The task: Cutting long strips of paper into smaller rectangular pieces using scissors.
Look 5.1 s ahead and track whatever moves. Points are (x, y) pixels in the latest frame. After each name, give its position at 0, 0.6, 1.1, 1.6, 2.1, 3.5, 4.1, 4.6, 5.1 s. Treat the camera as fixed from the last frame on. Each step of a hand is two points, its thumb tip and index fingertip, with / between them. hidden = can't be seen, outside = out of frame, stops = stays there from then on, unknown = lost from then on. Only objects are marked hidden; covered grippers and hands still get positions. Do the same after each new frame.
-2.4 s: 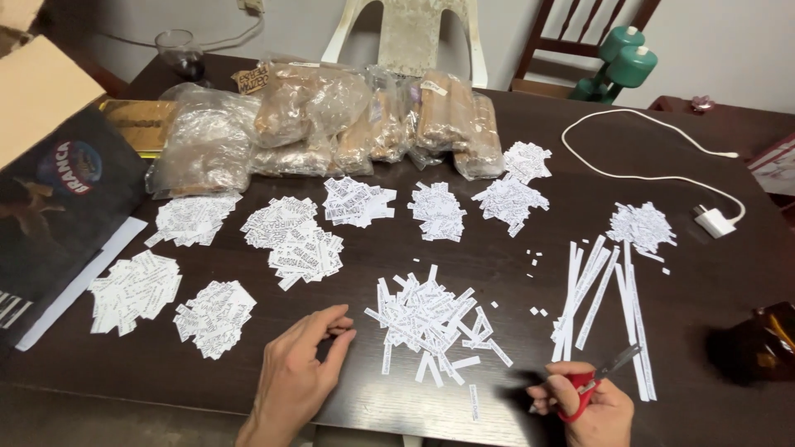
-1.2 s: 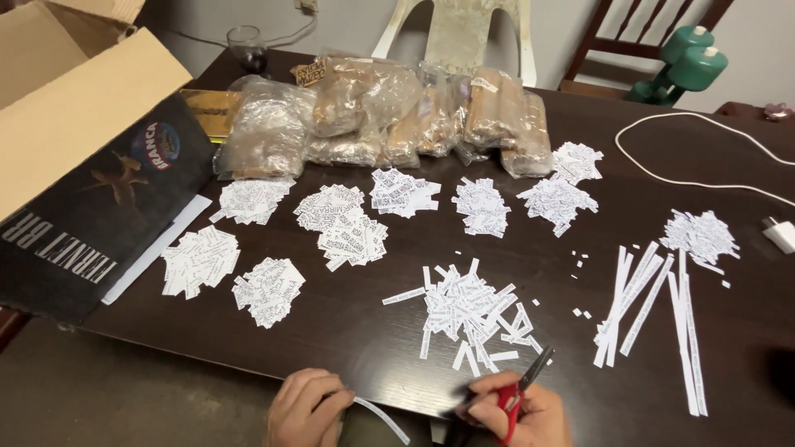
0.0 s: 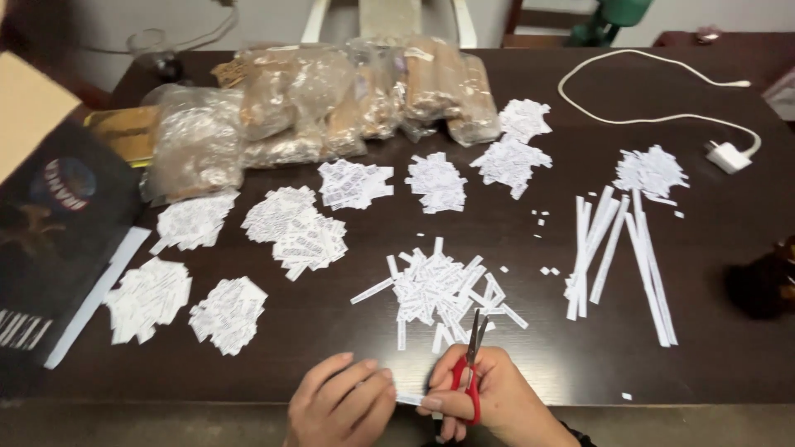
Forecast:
red-handled scissors: (470, 366) (503, 350) (483, 366) (459, 362) (513, 337) (460, 356) (579, 377) (676, 345) (588, 406)
short printed paper strip: (407, 400) (401, 370) (394, 315) (430, 329) (418, 335) (445, 322) hidden hidden hidden
long printed paper strip: (591, 248) (591, 248) (591, 248) (591, 248) (591, 248) (591, 248) (591, 248) (591, 248) (559, 336)
left hand: (394, 387)/(392, 392) (440, 393)/(435, 381) (406, 308)/(417, 319) (445, 319)/(454, 332) (447, 326)/(456, 327) (436, 318)/(446, 329) (500, 380)/(460, 383) (582, 387)/(579, 328) (522, 398)/(526, 402)
right hand: (418, 403)/(438, 398) (451, 377)/(464, 363) (482, 360)/(462, 368) (451, 394)/(435, 395) (461, 342)/(465, 334) (431, 384)/(432, 383) (558, 391)/(530, 392) (641, 342)/(631, 345) (569, 415)/(549, 368)

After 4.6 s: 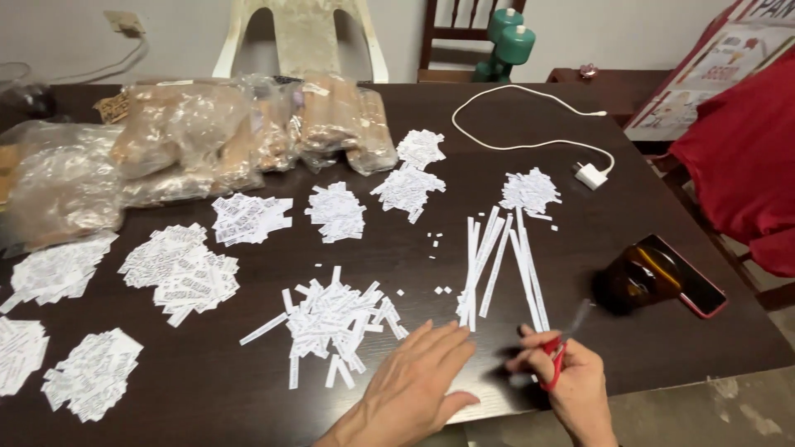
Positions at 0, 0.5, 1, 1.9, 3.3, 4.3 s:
red-handled scissors: (559, 350) (476, 423) (450, 388) (449, 305) (415, 370) (433, 347)
long printed paper strip: (481, 263) (451, 355) (395, 387) (297, 343) (367, 323) (331, 338)
left hand: (475, 404)/(470, 345) (420, 424)/(425, 427) (388, 383)/(383, 378) (305, 345)/(319, 358) (393, 323)/(405, 326) (370, 340)/(384, 336)
right hand: (531, 351)/(524, 355) (457, 434)/(443, 389) (426, 390)/(425, 386) (401, 324)/(406, 326) (389, 405)/(388, 397) (389, 352)/(392, 351)

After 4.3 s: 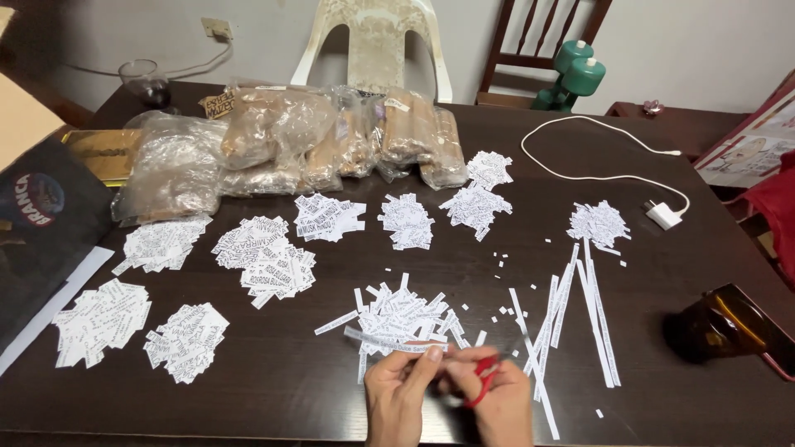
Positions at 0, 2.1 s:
red-handled scissors: (493, 366) (434, 404)
long printed paper strip: (396, 343) (393, 366)
left hand: (438, 350)/(449, 348) (417, 365)/(430, 367)
right hand: (449, 365)/(451, 364) (412, 423)/(399, 433)

